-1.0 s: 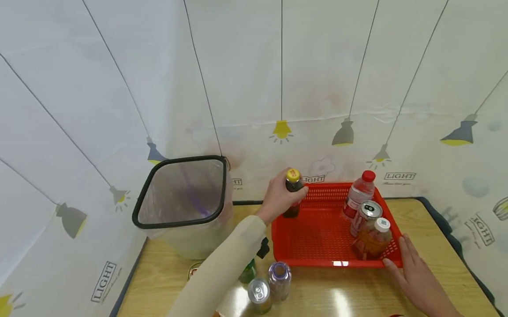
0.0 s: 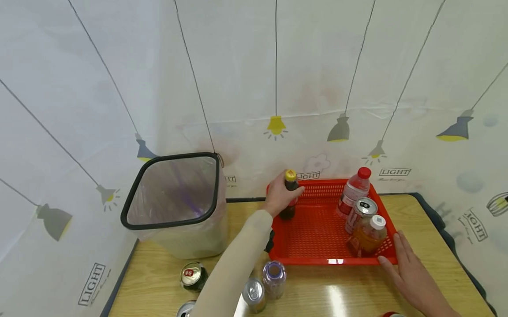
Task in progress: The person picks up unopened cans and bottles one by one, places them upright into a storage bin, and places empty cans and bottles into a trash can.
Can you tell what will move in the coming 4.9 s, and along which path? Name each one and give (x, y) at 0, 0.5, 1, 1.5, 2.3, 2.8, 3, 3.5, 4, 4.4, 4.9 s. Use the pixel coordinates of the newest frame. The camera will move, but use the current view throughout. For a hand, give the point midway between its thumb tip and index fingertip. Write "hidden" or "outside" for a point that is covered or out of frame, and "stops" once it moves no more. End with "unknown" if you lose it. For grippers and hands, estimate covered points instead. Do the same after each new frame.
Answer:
dark green can with gold top: (195, 278) (195, 278) (195, 278) (195, 278) (195, 278) (195, 278) (195, 278) (195, 278) (187, 289) stops
left hand: (299, 182) (295, 178) (291, 182) (277, 196) (235, 239) (211, 253) (207, 256) (203, 259) (203, 263) stops

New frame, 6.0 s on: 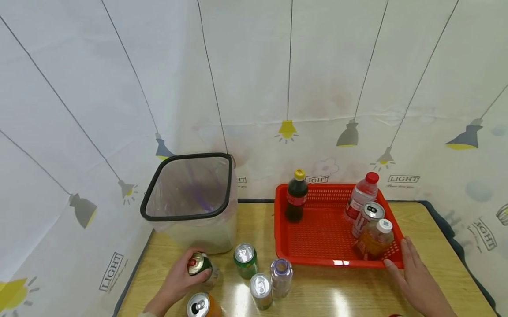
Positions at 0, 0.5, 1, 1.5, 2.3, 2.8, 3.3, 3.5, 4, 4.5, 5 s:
dark green can with gold top: (202, 268) (195, 271) (219, 258) (255, 241) (294, 221) (298, 223) (298, 224) (298, 225) (301, 227) stops
left hand: (211, 256) (208, 260) (231, 250) (264, 233) (302, 216) (305, 218) (305, 218) (305, 219) (306, 223) stops

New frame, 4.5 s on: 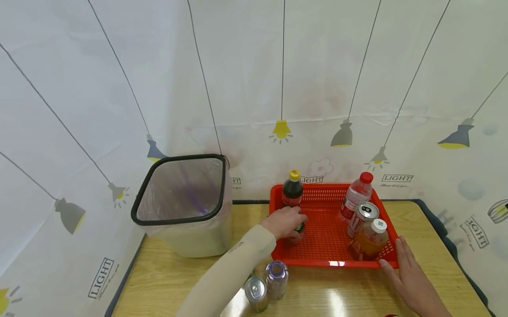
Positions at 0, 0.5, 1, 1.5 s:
left hand: (301, 228) (301, 228) (293, 224) (281, 227)

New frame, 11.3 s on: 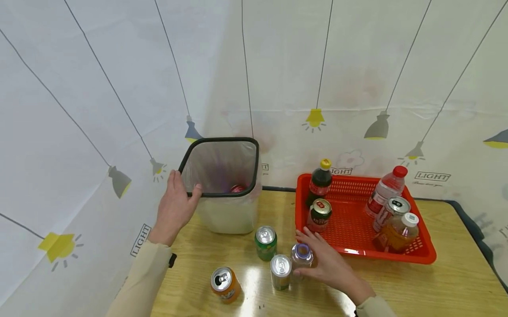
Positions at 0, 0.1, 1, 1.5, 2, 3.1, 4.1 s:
clear empty bottle with purple neck: (302, 259) (302, 259) (324, 250) (321, 216) (290, 172) (231, 174) hidden
right hand: (293, 248) (293, 249) (318, 238) (319, 207) (291, 166) (228, 172) (269, 184)

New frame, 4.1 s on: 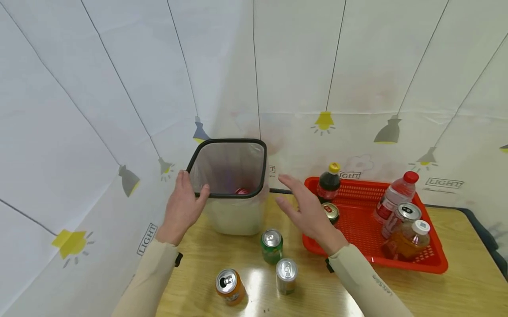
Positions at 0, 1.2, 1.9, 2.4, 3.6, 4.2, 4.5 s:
open orange Fanta can: (230, 287) (230, 287) (230, 287) (231, 286) (227, 256) (210, 205) (212, 190)
left hand: (200, 177) (196, 199) (222, 245) (236, 264) (235, 240) (217, 191) (218, 175)
right hand: (277, 187) (331, 228) (331, 234) (332, 235) (335, 242) stops

